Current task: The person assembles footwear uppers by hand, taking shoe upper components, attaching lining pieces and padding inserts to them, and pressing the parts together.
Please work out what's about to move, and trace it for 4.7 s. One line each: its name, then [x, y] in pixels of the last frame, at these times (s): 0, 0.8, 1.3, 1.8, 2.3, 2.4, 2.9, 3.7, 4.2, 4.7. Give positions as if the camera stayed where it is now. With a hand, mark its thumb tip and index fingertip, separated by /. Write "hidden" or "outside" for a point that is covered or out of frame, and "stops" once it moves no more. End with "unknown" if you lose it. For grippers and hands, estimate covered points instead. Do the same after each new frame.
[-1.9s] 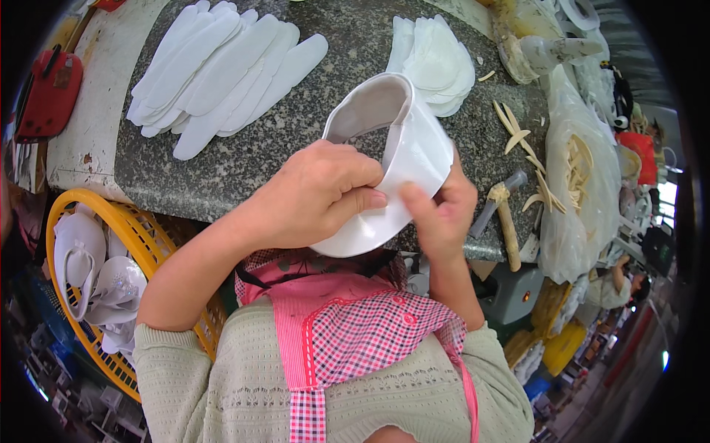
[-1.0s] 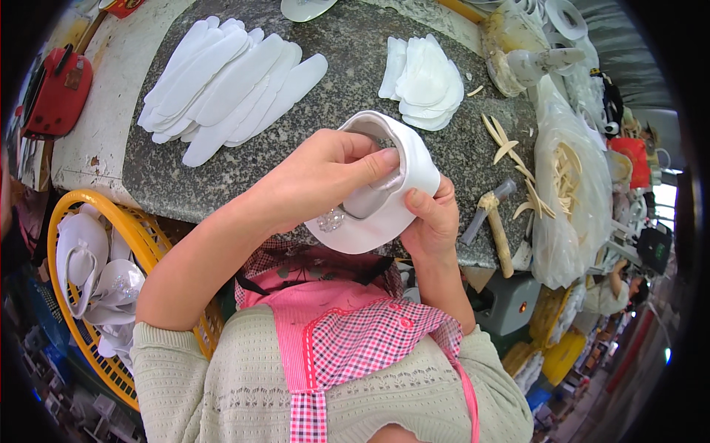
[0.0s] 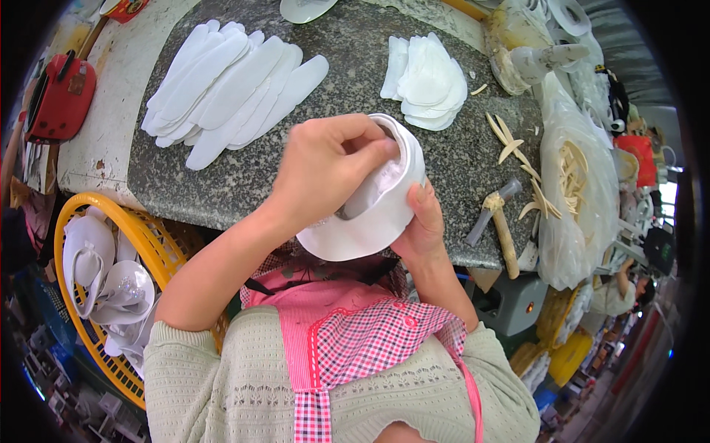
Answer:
white shoe upper with rhinestone bow: [377, 205] [359, 192] [369, 112] [362, 148] [397, 139] [396, 137] [393, 138] [411, 119] [341, 121] [313, 118]
left hand: [384, 152]/[377, 152] [377, 250]/[384, 236] [335, 190]/[348, 184] [333, 207]/[356, 188] [347, 196]/[361, 181] [349, 195]/[365, 177] [349, 202]/[355, 184] [364, 199]/[387, 193] [327, 179]/[347, 152] [256, 199]/[292, 172]
right hand: [412, 187]/[381, 154] [430, 250]/[447, 204] [397, 206]/[393, 188] [385, 216]/[382, 183] [390, 214]/[386, 176] [389, 213]/[387, 174] [387, 210]/[386, 176] [485, 162]/[463, 138] [366, 190]/[357, 163] [379, 146]/[382, 141]

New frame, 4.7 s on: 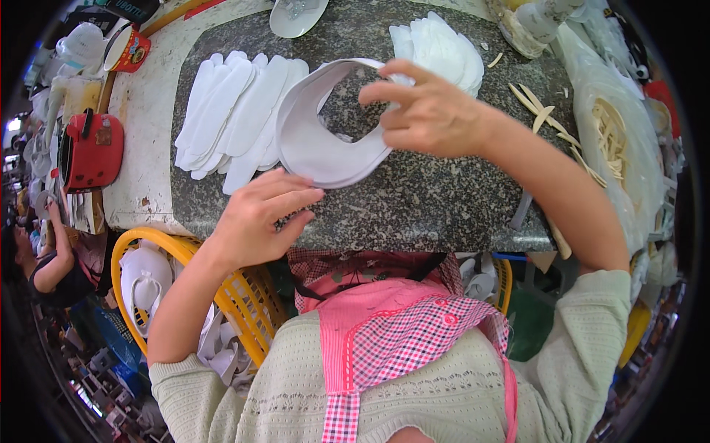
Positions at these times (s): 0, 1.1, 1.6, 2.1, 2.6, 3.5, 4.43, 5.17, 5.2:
white shoe upper with rhinestone bow: [331, 127] [376, 143] [378, 139] [388, 147] [441, 165] [463, 206] hidden hidden hidden
white shoe upper with grey lining: [297, 17] [297, 17] [297, 17] [297, 17] [297, 17] [297, 17] [278, 53] [373, 124] [381, 122]
stack of nested shoe uppers: hidden hidden hidden hidden outside outside [353, 6] [302, 15] [303, 15]
left hand: [292, 213]/[322, 183] [351, 166]/[353, 160] [346, 190]/[360, 170] [333, 198]/[363, 169] [388, 190]/[413, 159] [396, 127]/[401, 96] [233, 35]/[234, 15] [369, 83]/[359, 80] [373, 85]/[363, 82]
right hand: [402, 143]/[405, 137] [401, 204]/[389, 184] [391, 190]/[383, 174] [436, 208]/[428, 193] [463, 175]/[457, 136] [511, 213]/[498, 201] [483, 282]/[476, 259] [341, 42]/[323, 4] [345, 35]/[326, 0]

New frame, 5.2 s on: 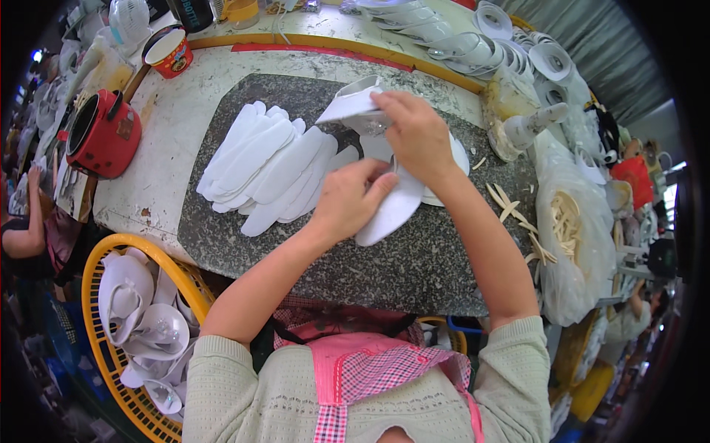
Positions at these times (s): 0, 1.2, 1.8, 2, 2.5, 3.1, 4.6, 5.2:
white shoe upper with grey lining: [388, 205] [362, 227] [381, 238] [390, 271] [361, 210] [361, 219] [385, 223] [372, 247]
stack of nested shoe uppers: [357, 107] [357, 122] [373, 112] [431, 73] [415, 98] stops
left hand: [391, 176]/[381, 171] [375, 217]/[359, 206] [382, 263]/[371, 253] [383, 312]/[373, 302] [383, 247]/[379, 209] [342, 243]/[362, 209] [347, 261]/[355, 252] [347, 248]/[356, 233]
right hand: [378, 129]/[373, 97] [401, 136]/[398, 111] [417, 107]/[428, 107] [472, 36]/[480, 44] [414, 149]/[415, 138] [372, 250]/[366, 201] [409, 252]/[403, 233] [477, 236]/[454, 205]

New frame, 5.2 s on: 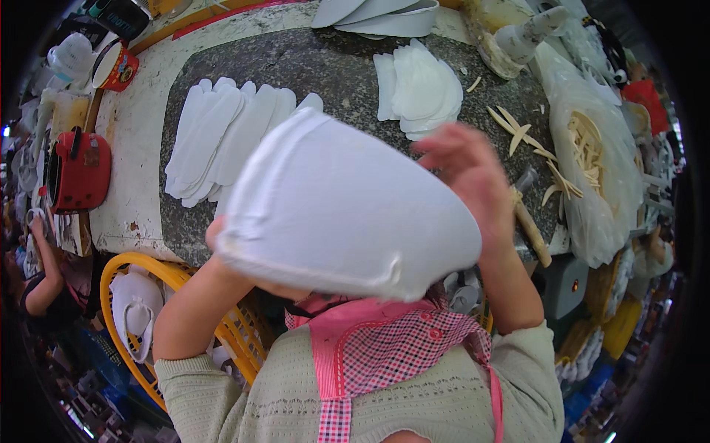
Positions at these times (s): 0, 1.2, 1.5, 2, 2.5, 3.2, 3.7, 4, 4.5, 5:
white shoe upper with grey lining: [349, 210] [349, 209] [351, 206] [353, 227] [370, 236] [366, 226] [360, 224] [363, 230] [368, 214] [376, 211]
left hand: [316, 220]/[322, 200] [245, 182]/[325, 168] [304, 302]/[314, 289] [361, 219]/[352, 167] [353, 212]/[373, 193] [353, 193]/[350, 160] [347, 189]/[336, 146] [355, 196]/[361, 153] [270, 139]/[267, 128] [276, 250]/[283, 234]
right hand: [482, 182]/[445, 141] [394, 193]/[367, 170] [399, 185]/[407, 167] [388, 197]/[392, 148] [373, 199]/[376, 152] [369, 197]/[380, 149] [375, 193]/[386, 142] [379, 202]/[381, 151] [391, 193]/[398, 143] [401, 183]/[405, 128]

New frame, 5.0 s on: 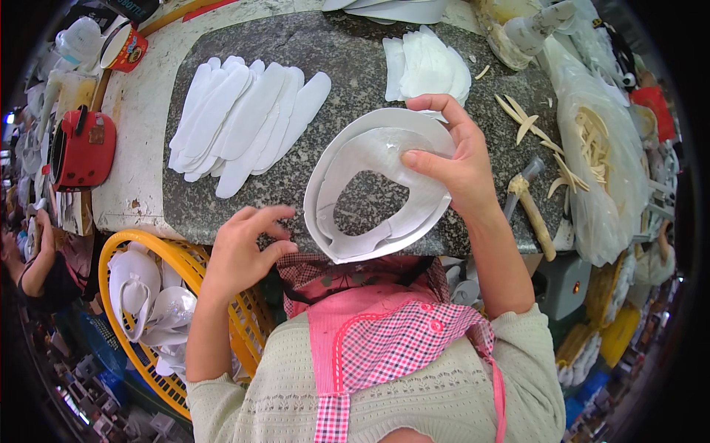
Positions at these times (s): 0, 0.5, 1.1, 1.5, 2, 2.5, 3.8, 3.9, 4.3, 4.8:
white shoe upper with grey lining: [379, 183] [399, 165] [357, 163] [361, 155] [360, 156] [355, 161] [358, 168] stops
white crescent-shaped toe insert: hidden hidden hidden hidden hidden hidden [430, 68] [429, 67] [440, 73] [390, 182]
left hand: [276, 227]/[284, 210] [304, 221]/[316, 195] [351, 313]/[370, 293] [341, 215]/[355, 199] [330, 190]/[342, 176] [322, 208]/[339, 184] [400, 172]/[420, 156] [408, 154]/[423, 136] [420, 132]/[422, 117] [362, 182]/[354, 181]
right hand: [406, 158]/[410, 105] [433, 139]/[437, 98] [391, 231]/[382, 220] [388, 203]/[383, 191] [367, 201]/[364, 175] [372, 198]/[366, 179] [426, 105]/[432, 102] [425, 103]/[429, 99] [463, 57]/[462, 63] [431, 177]/[433, 178]

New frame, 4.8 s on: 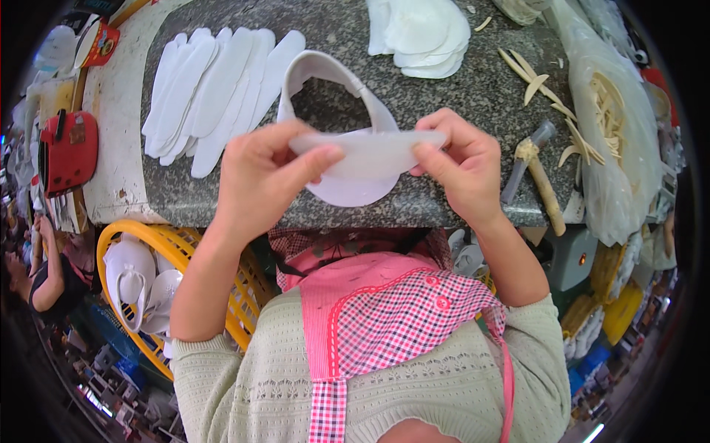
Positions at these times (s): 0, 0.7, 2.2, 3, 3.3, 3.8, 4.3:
white crescent-shaped toe insert: [368, 153] [344, 175] [356, 243] [357, 240] [355, 239] [324, 205] [363, 231]
left hand: [336, 154]/[328, 153] [316, 177]/[305, 188] [333, 236]/[338, 222] [339, 235]/[337, 227] [336, 232]/[334, 223] [278, 208]/[280, 208] [331, 229]/[322, 227]
right hand: [418, 144]/[421, 146] [382, 163]/[393, 158] [449, 206]/[451, 204] [392, 178]/[393, 170] [434, 193]/[438, 189] [434, 242]/[422, 222] [409, 219]/[406, 157]

